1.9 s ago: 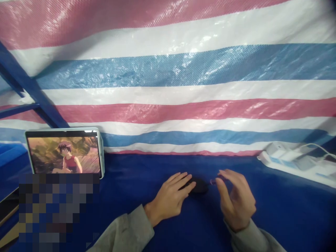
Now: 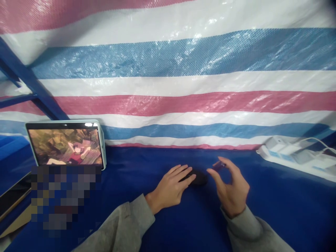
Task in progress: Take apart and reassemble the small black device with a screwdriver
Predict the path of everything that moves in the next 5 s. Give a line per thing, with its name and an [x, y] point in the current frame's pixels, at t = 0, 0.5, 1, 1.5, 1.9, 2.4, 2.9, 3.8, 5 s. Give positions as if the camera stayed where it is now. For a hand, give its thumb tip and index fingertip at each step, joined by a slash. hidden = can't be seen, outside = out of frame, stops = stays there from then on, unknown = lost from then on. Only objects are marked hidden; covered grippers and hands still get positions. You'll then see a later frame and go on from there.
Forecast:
black computer mouse: [195, 177] [192, 173] [186, 168] [190, 174] stops
small red and blue screwdriver: [213, 169] [216, 179] [202, 198] stops
left hand: [185, 185]/[197, 177] [184, 185]/[194, 171] [180, 172]/[185, 164] [180, 170]/[183, 166] [179, 172]/[185, 170] [179, 173]/[184, 176] [179, 173]/[183, 174] [178, 173]/[183, 172] [177, 172]/[183, 171]
right hand: [210, 168]/[218, 159] [216, 162]/[217, 156] [202, 170]/[202, 170] [191, 180]/[191, 167] stops

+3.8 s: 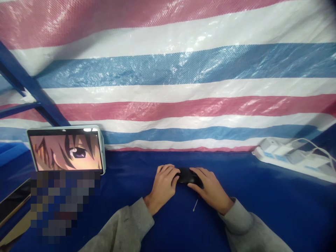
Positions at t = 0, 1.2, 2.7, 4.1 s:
left hand: [176, 176]/[181, 175] [176, 175]/[181, 174] [177, 175]/[182, 176] [186, 183]/[188, 168]
right hand: [189, 183]/[189, 169] [189, 183]/[189, 169] [189, 182]/[189, 170] [201, 170]/[197, 166]

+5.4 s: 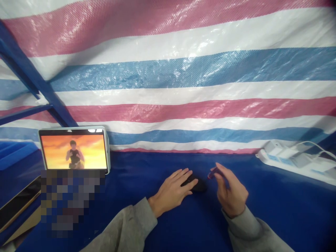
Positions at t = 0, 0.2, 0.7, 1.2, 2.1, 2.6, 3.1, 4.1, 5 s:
right hand: [216, 174]/[214, 165] [216, 174]/[213, 165] [217, 174]/[213, 164] [219, 171]/[217, 162] [212, 174]/[213, 165] [215, 173]/[216, 162] [212, 176]/[213, 164] [212, 176]/[214, 161] [214, 173]/[218, 160]

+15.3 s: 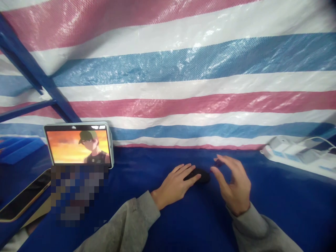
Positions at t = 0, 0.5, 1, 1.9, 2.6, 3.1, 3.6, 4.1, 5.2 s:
black computer mouse: [198, 176] [198, 176] [198, 177] [192, 171] [191, 172] [195, 174] stops
small red and blue screwdriver: [214, 168] [213, 167] [214, 167] [200, 182] [192, 197] stops
left hand: [192, 183]/[201, 176] [192, 183]/[201, 176] [192, 184]/[201, 176] [186, 180]/[195, 167] [186, 170]/[189, 164] [187, 173]/[191, 166] [188, 175]/[191, 171] stops
right hand: [217, 168]/[218, 158] [214, 168]/[216, 155] [216, 167]/[222, 151] [202, 177]/[205, 172] [199, 182]/[202, 185] [197, 179]/[194, 166] stops

